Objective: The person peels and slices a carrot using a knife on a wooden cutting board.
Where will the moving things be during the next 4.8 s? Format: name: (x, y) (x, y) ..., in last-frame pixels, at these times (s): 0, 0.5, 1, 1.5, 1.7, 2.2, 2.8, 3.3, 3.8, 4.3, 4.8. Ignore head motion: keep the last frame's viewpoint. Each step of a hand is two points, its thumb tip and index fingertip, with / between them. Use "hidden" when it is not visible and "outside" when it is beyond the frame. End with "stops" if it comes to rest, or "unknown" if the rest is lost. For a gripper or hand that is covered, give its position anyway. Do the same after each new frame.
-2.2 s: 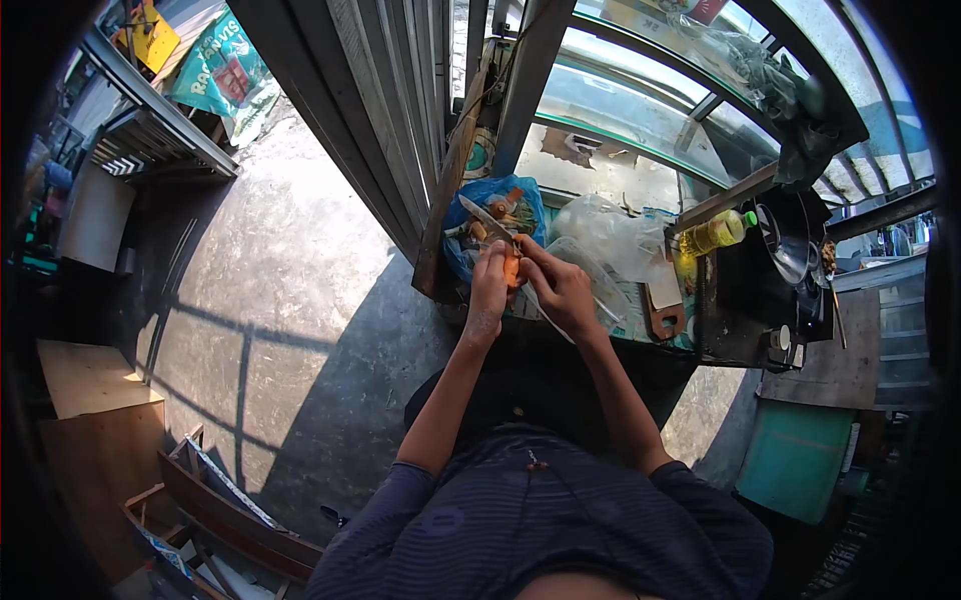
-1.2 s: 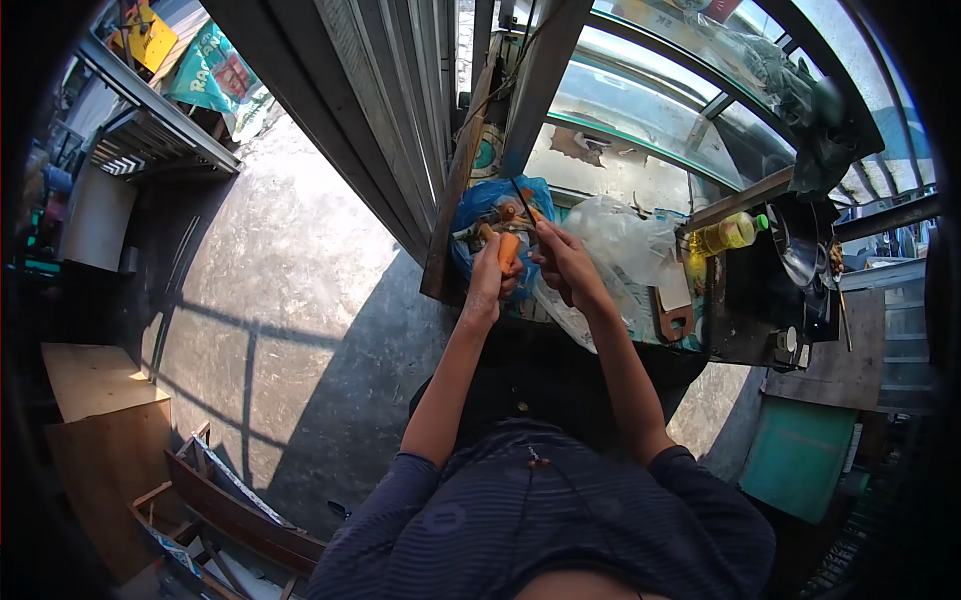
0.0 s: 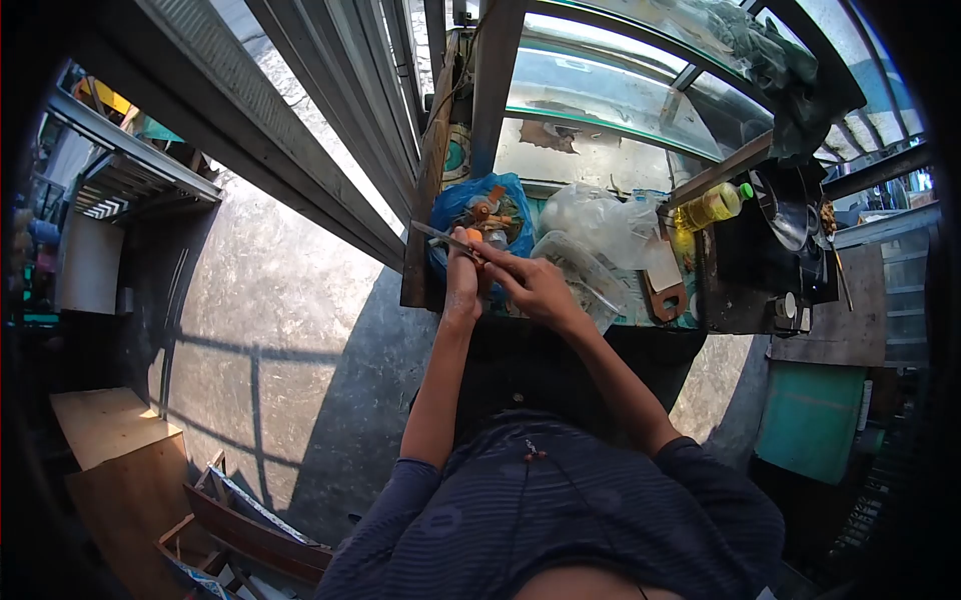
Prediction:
orange carrot piece: (473, 240) (468, 262) (463, 267) (459, 260) (484, 259) (627, 297) (628, 345) (620, 333) (616, 311) (600, 312) (675, 281)
kitchen knife: (449, 242) (461, 234) (501, 223) (517, 201) (644, 219) (710, 269) (710, 291) (710, 291) (710, 291) (710, 291) (713, 267)
square beige paper packet: (661, 267) (661, 267) (661, 267) (661, 267) (661, 267) (661, 267) (655, 268) (683, 257) (745, 64) (709, 34) hidden
left hand: (453, 225)/(475, 235) (453, 232)/(478, 240) (447, 242)/(465, 277) (458, 233)/(461, 231) (489, 231)/(483, 226) (634, 283)/(626, 274) (634, 327)/(621, 320) (626, 315)/(616, 310) (622, 299)/(613, 290) (606, 303)/(599, 292) (682, 287)/(672, 269)
right hand: (492, 273)/(476, 243) (481, 258)/(468, 237) (510, 244)/(511, 211) (519, 214)/(534, 186) (630, 246)/(634, 219) (698, 298)/(706, 274) (660, 269)/(660, 237) (695, 258)/(692, 249) (763, 58)/(751, 39) (725, 23)/outside (704, 284)/(704, 274)

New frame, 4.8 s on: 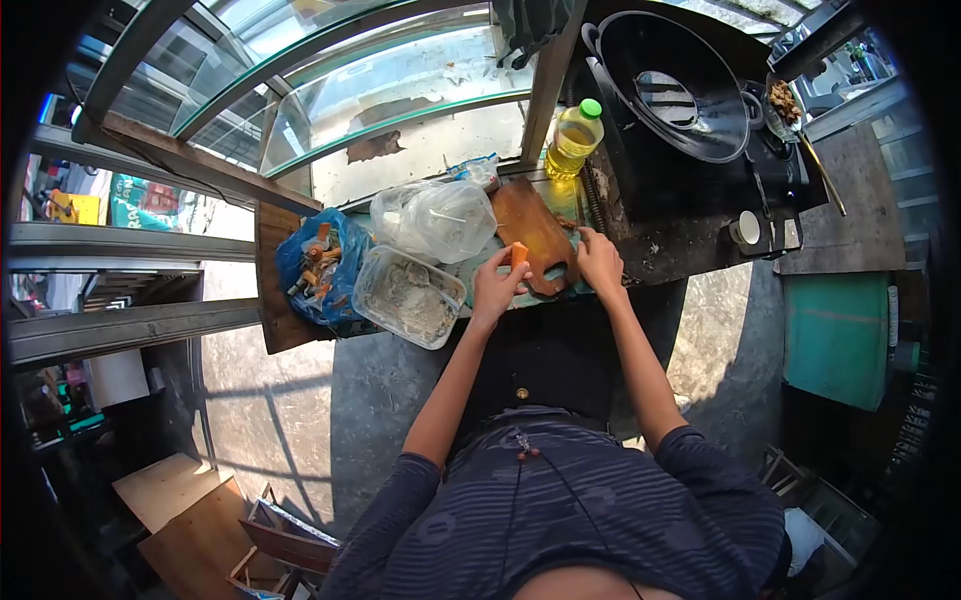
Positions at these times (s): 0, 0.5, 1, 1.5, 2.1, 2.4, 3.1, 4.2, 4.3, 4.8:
kitchen knife: (581, 219) (588, 218) (569, 264) (547, 264) (548, 265) (552, 269) (546, 266) stops
right hand: (582, 242)/(584, 228) (590, 249)/(592, 248) (572, 276)/(569, 270) (561, 278)/(551, 270) (563, 285)/(553, 276) (569, 293)/(559, 283) (559, 285)/(551, 276) (565, 292)/(558, 281) (563, 294)/(556, 283) (558, 296)/(554, 283)

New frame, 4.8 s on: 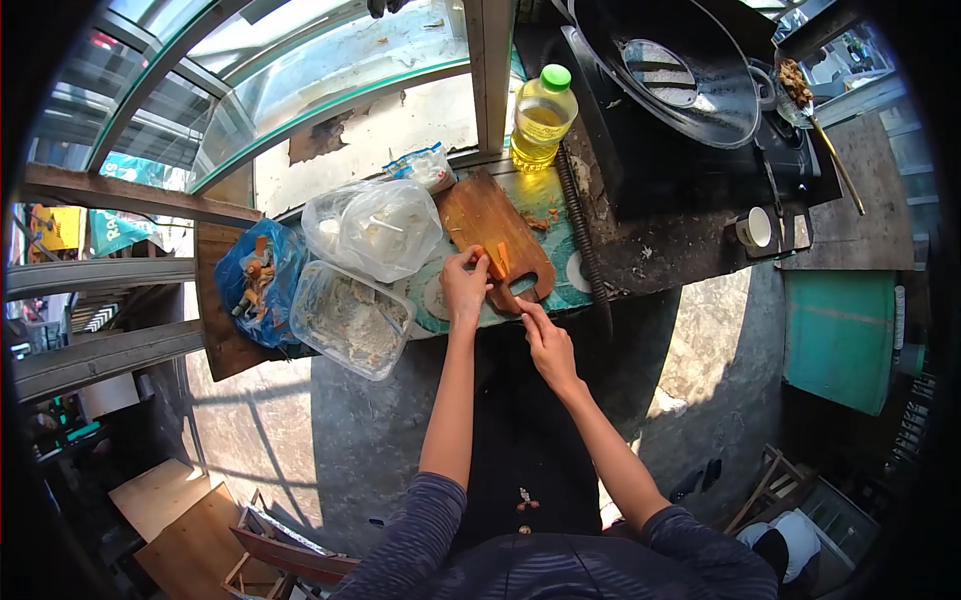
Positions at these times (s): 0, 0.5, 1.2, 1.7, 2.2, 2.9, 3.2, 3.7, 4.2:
orange carrot piece: (490, 264) (490, 264) (489, 261) (486, 254) (481, 243) (482, 244) (479, 239) (489, 254) (480, 247)
kitchen knife: (506, 285) (497, 273) (502, 281) (497, 280) (497, 265) (499, 273) (496, 264) (504, 276) (500, 274)
left hand: (485, 255)/(479, 247) (485, 255)/(478, 246) (489, 255)/(480, 247) (484, 247)/(476, 239) (482, 239)/(473, 232) (483, 239)/(477, 232) (479, 231)/(471, 225) (486, 242)/(480, 234) (483, 253)/(475, 236)
right hand: (525, 317)/(521, 300) (515, 307)/(509, 291) (516, 323)/(513, 303) (507, 323)/(507, 298) (510, 297)/(505, 281) (510, 315)/(510, 289) (503, 306)/(507, 277) (520, 318)/(516, 297) (512, 320)/(511, 296)

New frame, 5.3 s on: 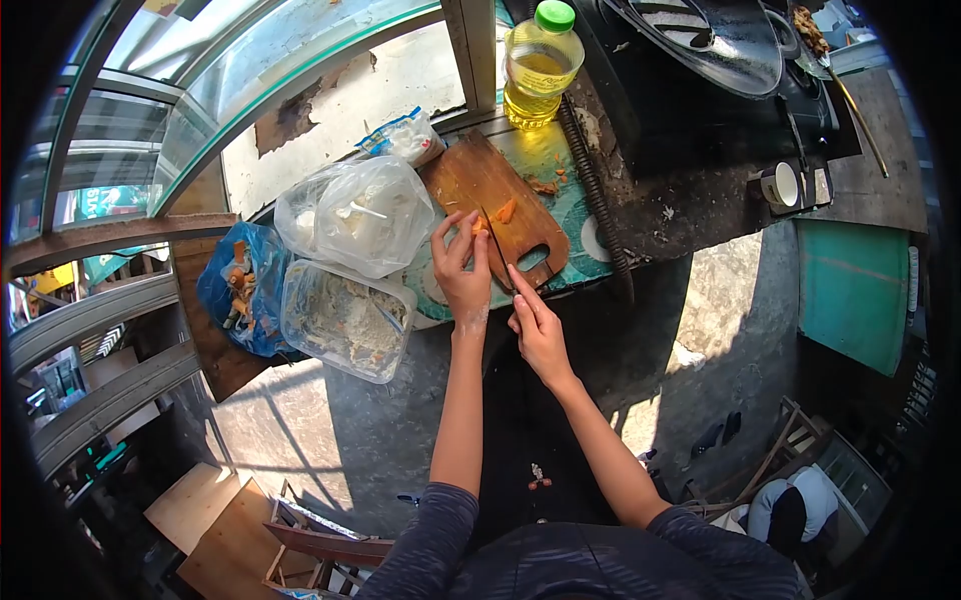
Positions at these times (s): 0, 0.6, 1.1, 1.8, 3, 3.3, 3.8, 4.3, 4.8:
left hand: (478, 233)/(472, 210) (489, 240)/(482, 223) (478, 244)/(473, 227) (480, 245)/(475, 225) (476, 244)/(476, 223) (477, 243)/(477, 222) (469, 243)/(469, 224) (489, 247)/(481, 226) (495, 244)/(492, 224)

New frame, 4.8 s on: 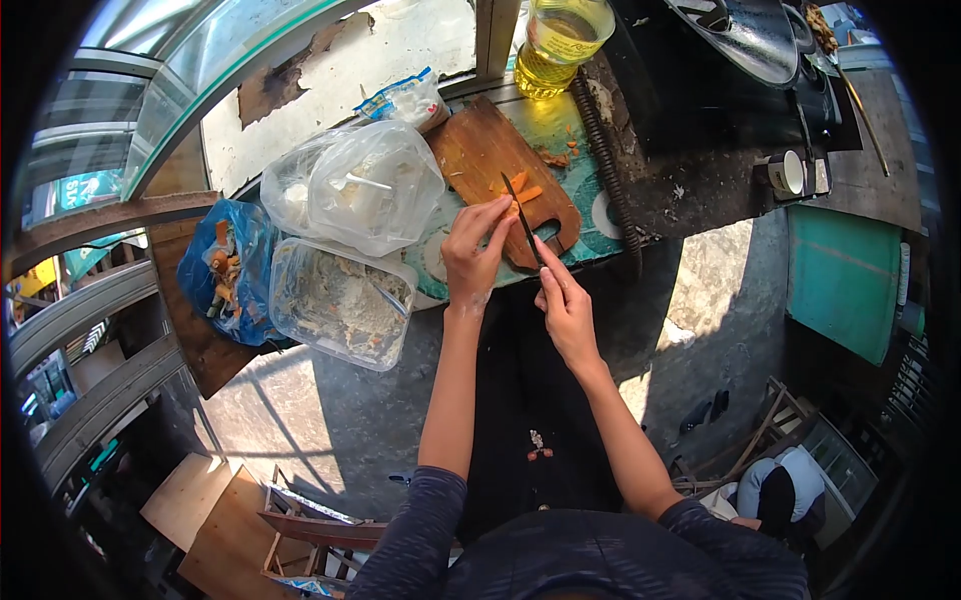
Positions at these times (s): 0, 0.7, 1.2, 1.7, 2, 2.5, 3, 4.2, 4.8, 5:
orange carrot piece: (510, 207) (514, 202) (486, 201) (504, 215) (499, 217) (500, 222) (499, 220) (491, 219) (495, 218) (509, 223)
left hand: (508, 219)/(506, 196) (509, 213)/(508, 192) (482, 210)/(475, 186) (504, 218)/(497, 195) (507, 223)/(499, 195) (507, 233)/(493, 209) (502, 228)/(494, 210) (496, 227)/(486, 208) (501, 226)/(490, 207) (514, 229)/(504, 209)

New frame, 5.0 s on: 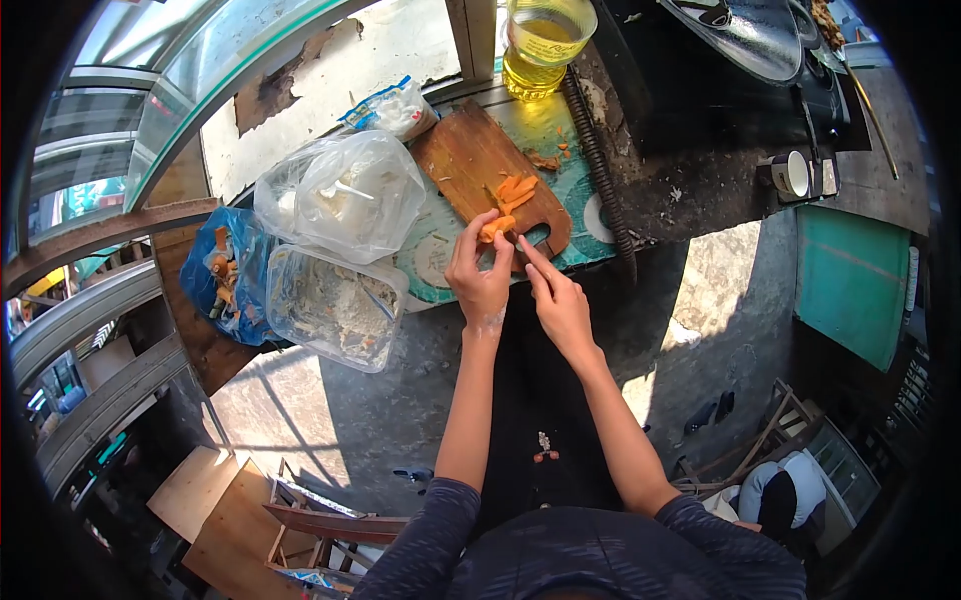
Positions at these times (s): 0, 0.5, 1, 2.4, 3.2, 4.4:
orange carrot piece: (494, 229) (467, 216) (480, 223) stops
kitchen knife: (505, 217) (507, 231) (502, 242) (489, 228) stops
left hand: (499, 235)/(489, 215) (471, 231)/(462, 207) (481, 216)/(469, 198) (478, 220)/(470, 210) (469, 222)/(458, 210) (477, 220)/(469, 211)
right hand: (530, 271)/(523, 242) (533, 274)/(526, 247) (526, 282)/(519, 255) (502, 282)/(500, 246) (516, 280)/(512, 249) (509, 285)/(504, 253)

